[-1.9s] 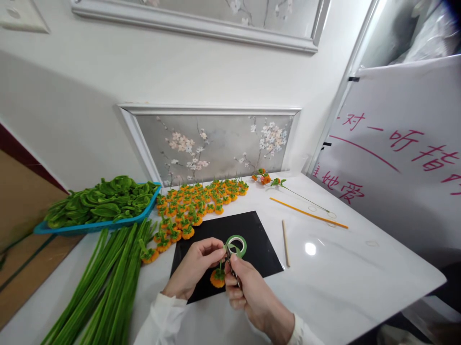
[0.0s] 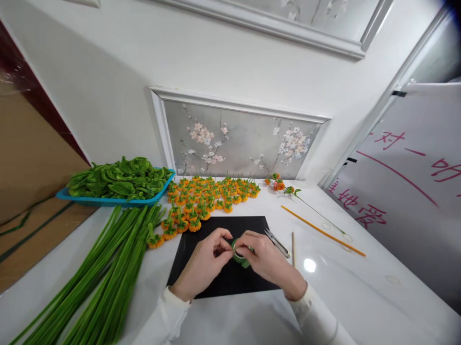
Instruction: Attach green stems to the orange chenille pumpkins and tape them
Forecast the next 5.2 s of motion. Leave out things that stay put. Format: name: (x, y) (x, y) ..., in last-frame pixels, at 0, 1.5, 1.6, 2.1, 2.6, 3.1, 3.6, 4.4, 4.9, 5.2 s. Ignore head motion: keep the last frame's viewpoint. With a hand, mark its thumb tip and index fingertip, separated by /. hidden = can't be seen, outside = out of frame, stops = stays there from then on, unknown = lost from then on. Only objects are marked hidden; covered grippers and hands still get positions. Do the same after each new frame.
orange chenille pumpkin with stem: hidden hidden hidden (217, 250) (217, 248) hidden hidden (229, 271) (228, 276) (225, 270)
left hand: (233, 251)/(235, 242) (233, 242)/(229, 241) (234, 241)/(229, 241) (234, 248)/(235, 248) (232, 244)/(236, 241) (230, 244)/(234, 240) (229, 242)/(234, 242) (242, 250)/(242, 262) (243, 258)/(240, 276) (240, 252)/(237, 271)
right hand: (241, 247)/(234, 255) (240, 239)/(234, 245) (240, 239)/(235, 246) (242, 242)/(239, 251) (242, 240)/(242, 251) (242, 244)/(240, 254) (242, 244)/(236, 236) (246, 241)/(244, 249) (241, 246)/(245, 260) (244, 244)/(239, 250)

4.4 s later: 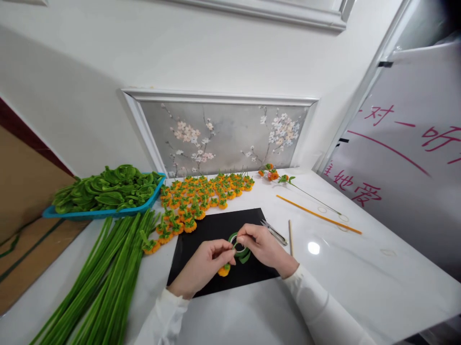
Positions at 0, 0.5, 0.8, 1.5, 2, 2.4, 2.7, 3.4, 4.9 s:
orange chenille pumpkin with stem: (224, 269) (224, 275) (220, 269) (222, 271) (229, 246) (228, 247) (223, 221) (227, 205) (230, 201)
left hand: (236, 247)/(237, 259) (238, 254)/(236, 273) (233, 249)/(232, 269) (236, 245)/(237, 260) (223, 238)/(228, 235) (223, 238)/(228, 236) (218, 234)/(223, 233) (217, 233)/(222, 237) (200, 226)/(209, 224)
right hand: (240, 237)/(239, 245) (235, 243)/(241, 256) (238, 241)/(233, 247) (235, 243)/(239, 253) (244, 227)/(248, 239) (245, 229)/(245, 230) (234, 208)/(235, 212) (232, 197)/(231, 199) (226, 214)/(224, 222)

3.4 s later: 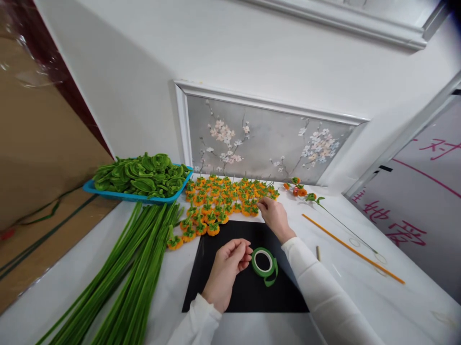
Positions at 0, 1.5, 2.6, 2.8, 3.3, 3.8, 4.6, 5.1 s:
orange chenille pumpkin with stem: hidden (247, 241) (248, 251) (248, 252) (252, 253) (257, 259) (255, 259) (258, 262)
left hand: (248, 241)/(251, 245) (232, 228)/(238, 228) (252, 248)/(250, 241) (247, 242)/(248, 242) (251, 244)/(254, 243) (258, 251)/(259, 250) (256, 255)/(255, 248) (262, 261)/(261, 251)
right hand: (259, 203)/(257, 205) (261, 222)/(255, 230) (282, 254)/(274, 253) (285, 266)/(275, 270) (286, 271)/(277, 271) (290, 301)/(275, 273) (260, 285)/(259, 297) (270, 257)/(268, 260)

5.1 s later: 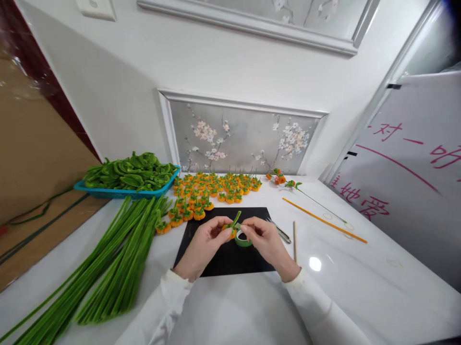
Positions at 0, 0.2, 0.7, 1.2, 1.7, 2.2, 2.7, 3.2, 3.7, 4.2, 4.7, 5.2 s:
green floral tape roll: (243, 238) (243, 239) (244, 239) (238, 245) (242, 249) (243, 244) (235, 239) (245, 243) hidden hidden hidden (250, 248)
orange chenille pumpkin with stem: (231, 232) (234, 232) (232, 232) (229, 237) (228, 247) (224, 238) (219, 236) (230, 239) (230, 239) (230, 243) (231, 244) (233, 231)
left hand: (234, 230)/(235, 224) (236, 232)/(236, 224) (234, 229)/(235, 224) (232, 230)/(232, 228) (231, 240)/(236, 240) (228, 230)/(230, 229) (225, 226)/(225, 229) (233, 235)/(235, 231) (234, 239)/(238, 238) (233, 234)/(236, 238) (233, 234)/(232, 227) (241, 239)/(238, 227)
right hand: (242, 228)/(241, 232) (244, 227)/(243, 232) (245, 226)/(245, 231) (240, 242)/(240, 245) (233, 239)/(235, 247) (239, 230)/(240, 235) (234, 237)/(231, 243) (239, 232)/(235, 236) (239, 237)/(236, 242) (236, 236)/(235, 237) (237, 235)/(232, 240) (240, 231)/(240, 233)

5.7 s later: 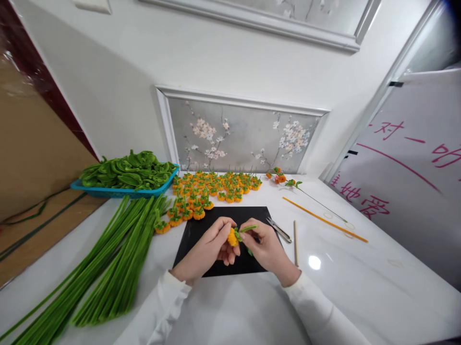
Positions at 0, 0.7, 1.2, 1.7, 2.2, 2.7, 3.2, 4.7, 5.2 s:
orange chenille pumpkin with stem: (233, 237) (234, 227) (232, 236) (236, 233) (230, 238) (232, 249) (232, 253) (233, 235) (234, 243)
left hand: (233, 223)/(237, 229) (241, 233)/(238, 225) (232, 221)/(238, 226) (246, 244)/(242, 228) (232, 239)/(239, 239) (244, 242)/(234, 244) (240, 248)/(237, 246) (237, 240)/(243, 233) (237, 243)/(240, 240)

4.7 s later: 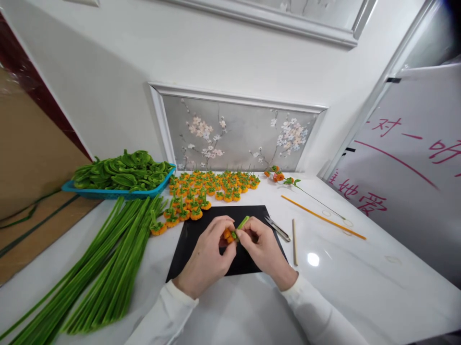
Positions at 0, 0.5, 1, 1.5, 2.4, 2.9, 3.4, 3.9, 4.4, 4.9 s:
orange chenille pumpkin with stem: (230, 236) (231, 244) (233, 245) (229, 236) (224, 248) (227, 257) (229, 266) (231, 253) (229, 236) (230, 241)
left hand: (234, 241)/(240, 234) (234, 244)/(237, 241) (235, 238)/(237, 228) (236, 239)/(239, 235) (238, 257)/(229, 256) (237, 251)/(228, 256) (238, 259)/(234, 264) (239, 248)/(238, 234) (237, 239)/(237, 233) (240, 243)/(237, 224)
right hand: (239, 231)/(243, 241) (236, 235)/(240, 238) (239, 234)/(240, 240) (239, 230)/(241, 239) (232, 246)/(234, 250) (236, 242)/(232, 247) (235, 251)/(233, 254) (239, 238)/(235, 247) (242, 231)/(241, 239) (238, 233)/(243, 244)

